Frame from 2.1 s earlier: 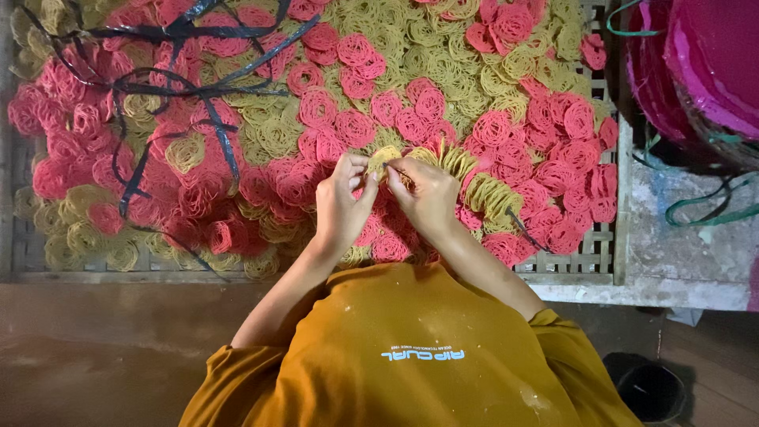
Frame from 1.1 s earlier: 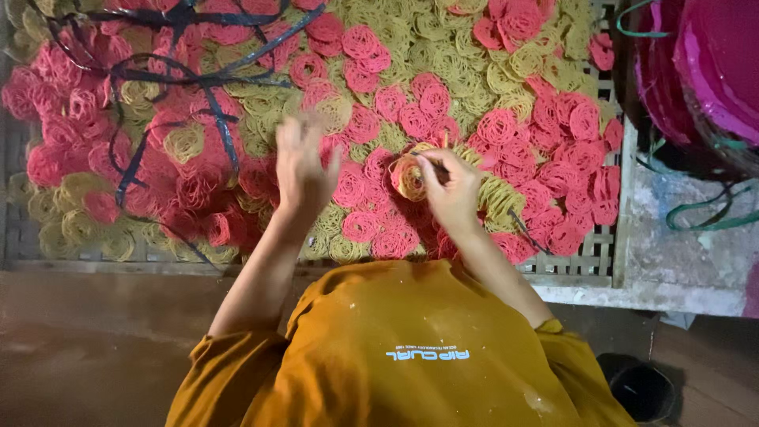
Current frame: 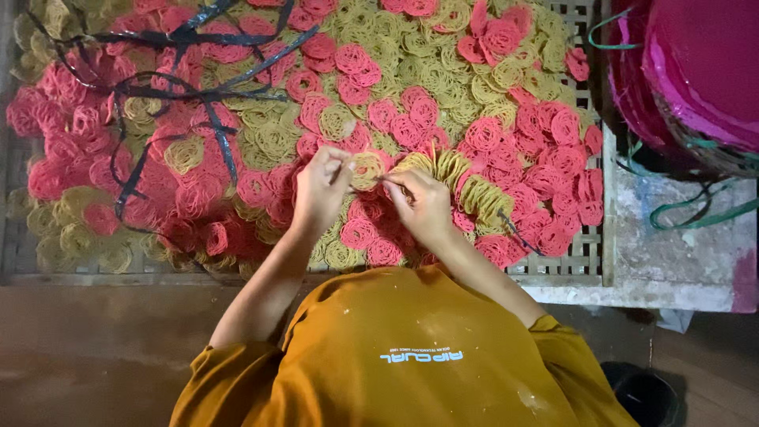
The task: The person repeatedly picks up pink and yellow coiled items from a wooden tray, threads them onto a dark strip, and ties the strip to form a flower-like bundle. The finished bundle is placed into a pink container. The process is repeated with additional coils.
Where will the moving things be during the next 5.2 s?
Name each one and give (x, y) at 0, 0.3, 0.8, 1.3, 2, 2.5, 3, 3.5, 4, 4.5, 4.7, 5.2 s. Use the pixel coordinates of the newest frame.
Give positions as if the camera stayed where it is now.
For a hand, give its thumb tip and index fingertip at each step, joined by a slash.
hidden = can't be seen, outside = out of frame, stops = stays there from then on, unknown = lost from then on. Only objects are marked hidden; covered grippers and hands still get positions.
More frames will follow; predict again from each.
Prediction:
dark strip threaded with coils: (463, 184) (464, 182) (463, 183) (465, 185) (477, 191) (487, 193) (473, 189) (461, 175) (470, 183) (482, 188) (486, 188) (471, 183)
yellow coil: (366, 170) (353, 155) (374, 160) (384, 165) (398, 177) (406, 174) (398, 177) hidden hidden hidden hidden hidden
yellow coil: hidden hidden hidden hidden hidden (383, 56) (365, 121) (365, 145) (394, 152) (400, 162) (399, 168) hidden
left hand: (351, 166)/(347, 164) (340, 158)/(332, 152) (368, 168)/(361, 159) (363, 175)/(373, 163) (405, 128)/(410, 110) (392, 79)/(396, 56) (352, 117)/(356, 114) (356, 147)/(358, 151) (386, 151)/(395, 140) (388, 126)/(406, 96) (365, 131)/(378, 115) (370, 146)/(383, 127)
right hand: (387, 182)/(387, 178) (379, 175)/(380, 168) (384, 179)/(378, 165) (387, 175)/(388, 168) (414, 155)/(406, 157) (431, 160)/(423, 160) (402, 154)/(403, 151) (385, 158)/(388, 155) (400, 155)/(400, 153) (416, 140)/(407, 139) (416, 148)/(413, 143) (392, 156)/(398, 157)

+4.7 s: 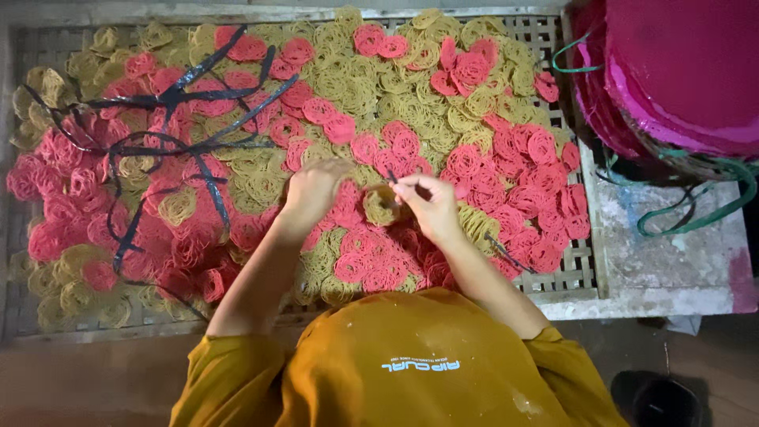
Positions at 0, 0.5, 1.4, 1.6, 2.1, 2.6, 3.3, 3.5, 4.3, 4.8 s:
dark strip threaded with coils: (465, 218) (450, 216) (460, 224) (464, 224) (445, 218) (444, 218) (461, 225) (434, 205) (449, 218) (444, 216)
yellow coil: hidden (361, 184) (380, 200) (383, 208) (373, 216) (370, 219) hidden hidden hidden hidden
yellow coil: hidden hidden hidden hidden (339, 165) (361, 189) (383, 199) (393, 197) (371, 212) hidden
yellow coil: hidden hidden hidden hidden hidden hidden hidden hidden (326, 194) (344, 188)
left hand: (346, 173)/(357, 157) (351, 188)/(363, 168) (360, 166)/(375, 149) (352, 188)/(362, 163) (321, 165)/(331, 156) (348, 195)/(362, 181) (349, 168)/(349, 162) (368, 181)/(353, 160) (328, 194)/(329, 170) (335, 193)/(333, 174)
right hand: (395, 186)/(392, 181) (372, 196)/(379, 196) (406, 180)/(398, 177) (410, 187)/(403, 186) (370, 193)/(371, 190) (367, 193)/(372, 192) (408, 184)/(401, 185) (425, 181)/(420, 181) (372, 195)/(375, 193) (366, 200)/(368, 197)

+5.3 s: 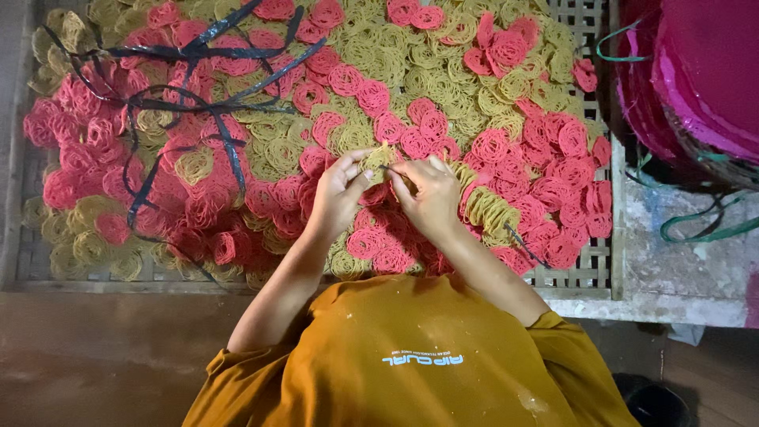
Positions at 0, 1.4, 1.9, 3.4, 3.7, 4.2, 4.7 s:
dark strip threaded with coils: (473, 196) (475, 198) (481, 203) (471, 196) (475, 201) (478, 205) (488, 202)
yellow coil: (379, 160) (391, 164) (396, 182) hidden hidden hidden hidden
yellow coil: hidden hidden hidden (377, 156) (393, 160) (395, 179) (408, 172)
left hand: (370, 172)/(375, 151) (377, 169)/(385, 156) (394, 178)/(393, 164) (361, 150)/(376, 137) (377, 170)/(392, 146) (379, 160)/(392, 147) (356, 184)/(381, 152)
right hand: (389, 173)/(392, 169) (398, 172)/(401, 170) (420, 178)/(405, 158) (389, 168)/(392, 164) (395, 173)/(400, 172) (424, 158)/(420, 154) (437, 156)/(431, 154)

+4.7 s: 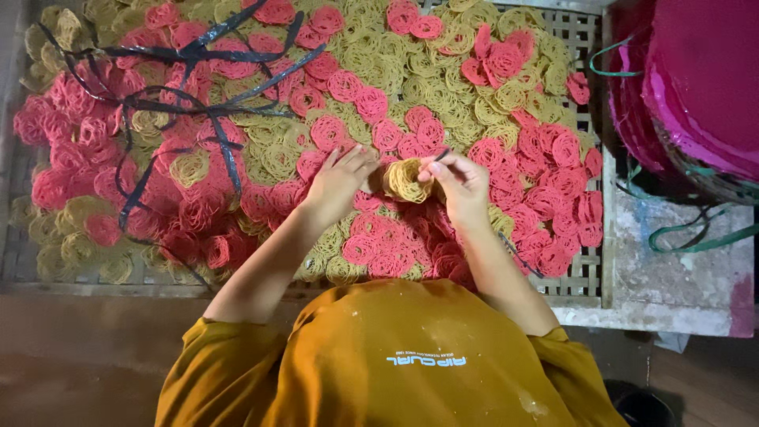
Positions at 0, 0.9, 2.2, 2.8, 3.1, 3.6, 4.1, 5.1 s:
dark strip threaded with coils: (484, 211) (467, 206) (465, 211) (472, 213) stops
yellow coil: (406, 180) (389, 197) (391, 197) (394, 200) hidden hidden hidden hidden
yellow coil: hidden (373, 161) (320, 139) stops
yellow coil: hidden hidden hidden (342, 189) (362, 179) (360, 176) (378, 169) (390, 195)
left hand: (353, 190)/(379, 159) (360, 179)/(363, 160) (329, 227)/(350, 213) (328, 190)/(330, 191) (345, 187)/(338, 161) (352, 181)/(347, 167) (369, 181)/(360, 176) (390, 184)/(398, 171)
right hand: (435, 165)/(429, 163) (385, 184)/(388, 180) (407, 184)/(391, 168) (402, 194)/(400, 191) (388, 195)/(388, 191) (395, 194)/(396, 188) (391, 185)/(393, 179) (399, 193)/(390, 178)

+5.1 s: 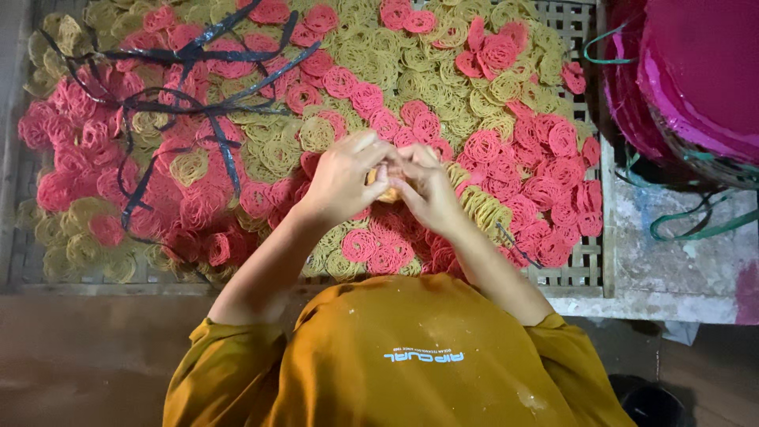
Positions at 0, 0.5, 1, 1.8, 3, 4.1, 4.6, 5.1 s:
dark strip threaded with coils: (467, 196) (483, 202) (465, 199) (468, 200) (460, 193) (470, 202) (473, 201) (466, 200)
yellow coil: (384, 184) (404, 188) (384, 188) hidden hidden hidden hidden hidden
yellow coil: hidden hidden (374, 150) (395, 162) hidden hidden hidden hidden
pink coil: hidden hidden hidden hidden (361, 174) (392, 180) (399, 179) hidden
left hand: (384, 173)/(391, 160) (379, 146)/(379, 145) (366, 159)/(374, 140) (388, 171)/(391, 150) (344, 169)/(353, 153) (370, 144)/(376, 127) (358, 155)/(347, 141) (352, 165)/(358, 153)
right hand: (393, 182)/(385, 168) (422, 176)/(417, 170) (386, 169)/(395, 171) (395, 171)/(397, 168) (376, 191)/(384, 187) (402, 170)/(398, 171) (402, 168)/(401, 166) (387, 166)/(394, 167)

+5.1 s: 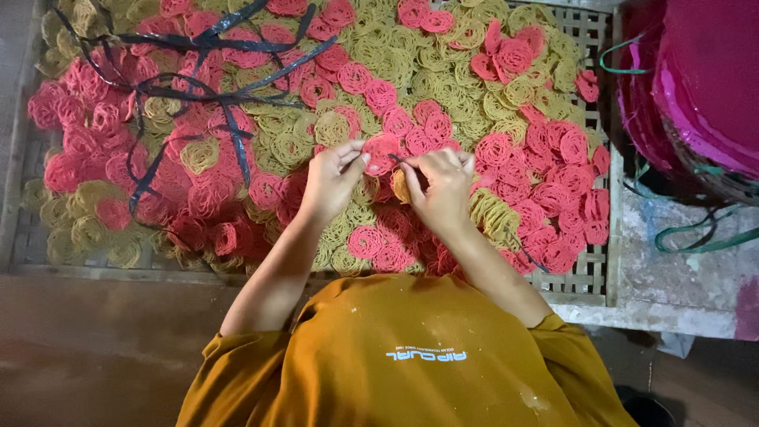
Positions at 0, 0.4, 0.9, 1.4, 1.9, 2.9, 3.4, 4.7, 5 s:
dark strip threaded with coils: (479, 202) (479, 201) (490, 208) (492, 200) (484, 194) (491, 202) (472, 191) (475, 185) (468, 189)
pink coil: (382, 154) (389, 162) (395, 179) (413, 172) (429, 166) (419, 192) (388, 189) hidden hidden
clump of yellow coils: hidden hidden hidden hidden hidden hidden hidden (306, 119) (328, 176)
left hand: (365, 161)/(372, 150) (378, 171)/(381, 156) (382, 160)/(389, 148) (406, 189)/(418, 175) (446, 159)/(446, 154) (379, 161)/(390, 163) (362, 190)/(367, 184) (272, 139)/(277, 135) (312, 171)/(308, 163)
right hand: (402, 164)/(408, 165) (403, 168)/(409, 166) (423, 159)/(419, 139) (412, 179)/(411, 175) (523, 243)/(526, 245) (598, 178)/(586, 184) (379, 208)/(380, 173) (373, 185)/(372, 179) (371, 187)/(370, 183)

